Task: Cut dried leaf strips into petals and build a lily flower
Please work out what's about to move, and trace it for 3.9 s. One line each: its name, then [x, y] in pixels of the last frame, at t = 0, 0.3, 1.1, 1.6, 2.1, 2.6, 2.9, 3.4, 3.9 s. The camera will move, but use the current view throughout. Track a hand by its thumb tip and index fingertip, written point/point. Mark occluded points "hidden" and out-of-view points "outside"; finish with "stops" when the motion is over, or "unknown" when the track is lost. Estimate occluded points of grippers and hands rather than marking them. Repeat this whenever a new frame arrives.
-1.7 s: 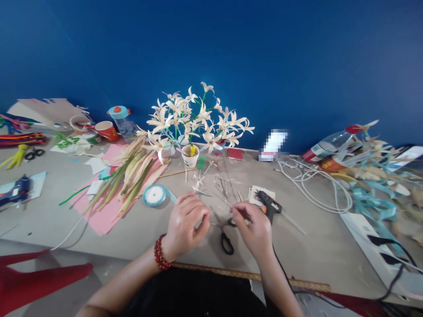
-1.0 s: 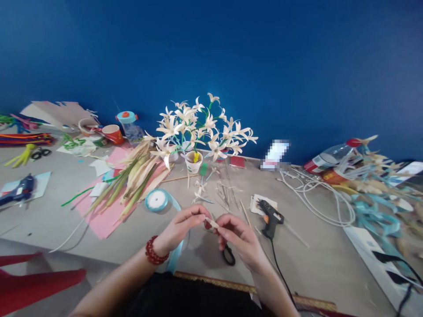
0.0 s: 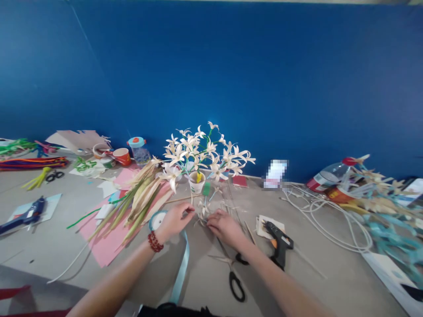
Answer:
right hand: [209, 227]/[204, 230] [215, 204]/[211, 206] [204, 216]/[201, 218] [212, 213]/[211, 216] [218, 205]/[216, 207] [215, 201]/[214, 205] [216, 202]/[214, 204] [235, 215]/[232, 223] [227, 268]/[219, 258]

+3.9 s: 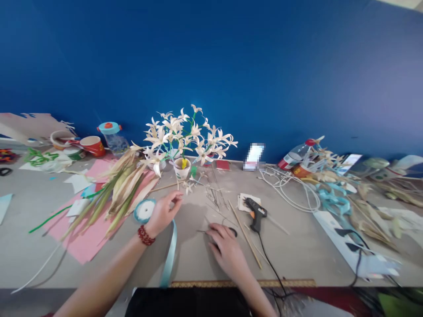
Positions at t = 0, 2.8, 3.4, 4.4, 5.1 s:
black-handled scissors: [223, 234] hidden [243, 239] stops
wide dried corn husk: hidden [162, 209] [199, 205] [200, 221] [198, 222]
left hand: [181, 200]/[183, 196] [148, 210]/[153, 210] [168, 192]/[176, 190] [201, 216]/[198, 219] [202, 218]/[199, 221]
right hand: [214, 240]/[206, 233] [225, 240]/[220, 234] [210, 209]/[205, 211] [204, 216]/[207, 221] [203, 220]/[208, 224]

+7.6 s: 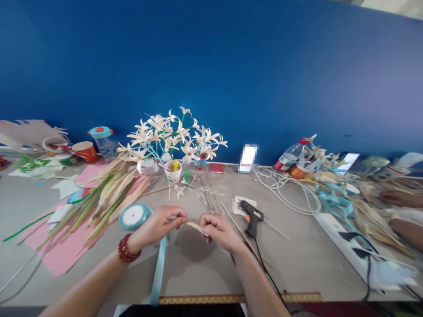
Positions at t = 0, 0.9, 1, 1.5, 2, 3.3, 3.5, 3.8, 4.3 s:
narrow corn husk strip: [194, 225] [202, 212] [203, 211] [204, 210] [203, 213] [205, 220] [202, 216] [201, 215] [199, 225]
wooden stick: hidden [223, 204] [214, 222] [189, 207] [187, 211] [186, 213] [186, 212] [188, 214] [193, 215]
left hand: [186, 218]/[183, 227] [191, 221]/[190, 222] [191, 220]/[190, 222] [191, 218]/[190, 222] [192, 218]/[192, 223] [191, 220]/[190, 224] stops
right hand: [200, 227]/[205, 233] [235, 220]/[235, 219] [224, 220]/[222, 221] [198, 213]/[199, 227] [195, 218]/[195, 231] [195, 220]/[194, 235] [196, 219]/[195, 236] [196, 221]/[194, 239] [202, 219]/[201, 239]

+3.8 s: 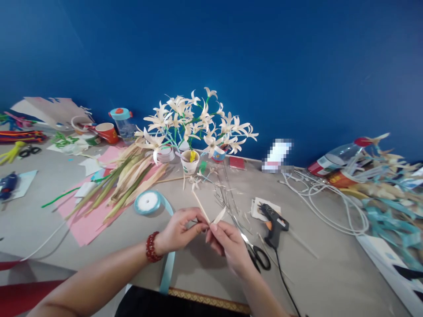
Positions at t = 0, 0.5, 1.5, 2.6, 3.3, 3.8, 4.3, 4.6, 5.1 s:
narrow corn husk strip: [219, 217] [216, 227] [216, 216] [215, 235] [216, 215] [213, 221] [215, 235] [217, 215] [217, 217]
wooden stick: [209, 222] [219, 225] [210, 222] [218, 241] [236, 215] [209, 225] [226, 240] [249, 215] [214, 219]
left hand: [207, 224]/[206, 229] [207, 223]/[204, 227] [206, 223]/[205, 225] [206, 228]/[204, 233] [203, 219]/[202, 222] [207, 225]/[205, 229] [205, 228]/[203, 230] [203, 215]/[199, 217] [205, 219]/[204, 221]
right hand: [212, 222]/[208, 240] [220, 222]/[217, 244] [211, 222]/[211, 242] [217, 235]/[230, 258] [232, 211]/[226, 214] [211, 224]/[213, 248] [228, 234]/[237, 261] [249, 216]/[246, 239] [214, 224]/[215, 238]

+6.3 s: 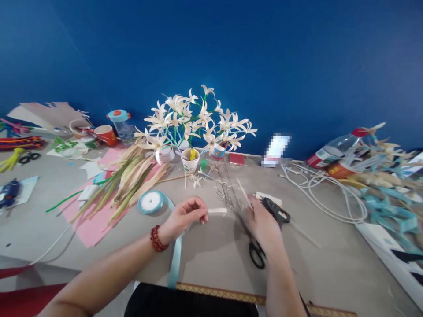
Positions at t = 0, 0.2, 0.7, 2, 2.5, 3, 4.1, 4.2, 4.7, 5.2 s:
black-handled scissors: [252, 247] [252, 247] hidden [263, 246] [222, 245] [215, 245] [219, 240] [220, 239] [231, 218] [235, 218]
narrow corn husk strip: [217, 211] [217, 213] [218, 216] [207, 210] [202, 204] [199, 203] [202, 208] [202, 207] [205, 216] [207, 218]
wooden stick: [249, 202] [243, 215] [214, 214] stops
left hand: [206, 210]/[204, 212] [205, 211]/[204, 212] [210, 221]/[211, 222] [201, 205]/[199, 203] [196, 201]/[193, 203] [197, 200]/[194, 202] [204, 208]/[203, 209] [205, 208]/[204, 209] [210, 222]/[204, 221] [207, 221]/[208, 217]
right hand: [251, 207]/[247, 196] [246, 209]/[243, 201] [219, 213]/[222, 221] [268, 254]/[268, 252] [221, 255]/[224, 253] [215, 253]/[220, 254] [216, 246]/[225, 254] [217, 245]/[226, 254] [217, 227]/[226, 225] [220, 225]/[229, 222]

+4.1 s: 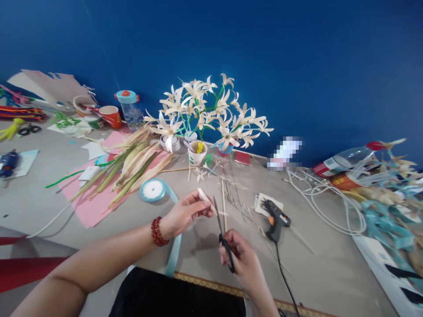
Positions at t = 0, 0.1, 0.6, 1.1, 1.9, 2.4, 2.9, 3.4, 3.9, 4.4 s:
black-handled scissors: [223, 237] [224, 236] [238, 216] [241, 217] [236, 219] [217, 238] [217, 237] [220, 242] [238, 226] [244, 222]
narrow corn husk strip: [208, 203] [208, 202] [210, 212] [212, 213] [216, 218] [213, 216] [212, 215] [213, 219] [218, 226] [219, 213]
left hand: [210, 203]/[208, 204] [211, 203]/[209, 204] [216, 218]/[209, 216] [214, 217]/[214, 213] [219, 219]/[213, 220] [216, 216]/[210, 216] [217, 215]/[210, 216] [218, 219]/[210, 220] [218, 224]/[217, 226] [216, 214]/[216, 205]
right hand: [218, 242]/[225, 250] [220, 241]/[226, 250] [222, 223]/[230, 222] [225, 222]/[233, 219] [222, 227]/[228, 226] [212, 244]/[214, 244] [212, 242]/[216, 247] [216, 249]/[220, 252] [221, 235]/[229, 231] [226, 225]/[235, 224]

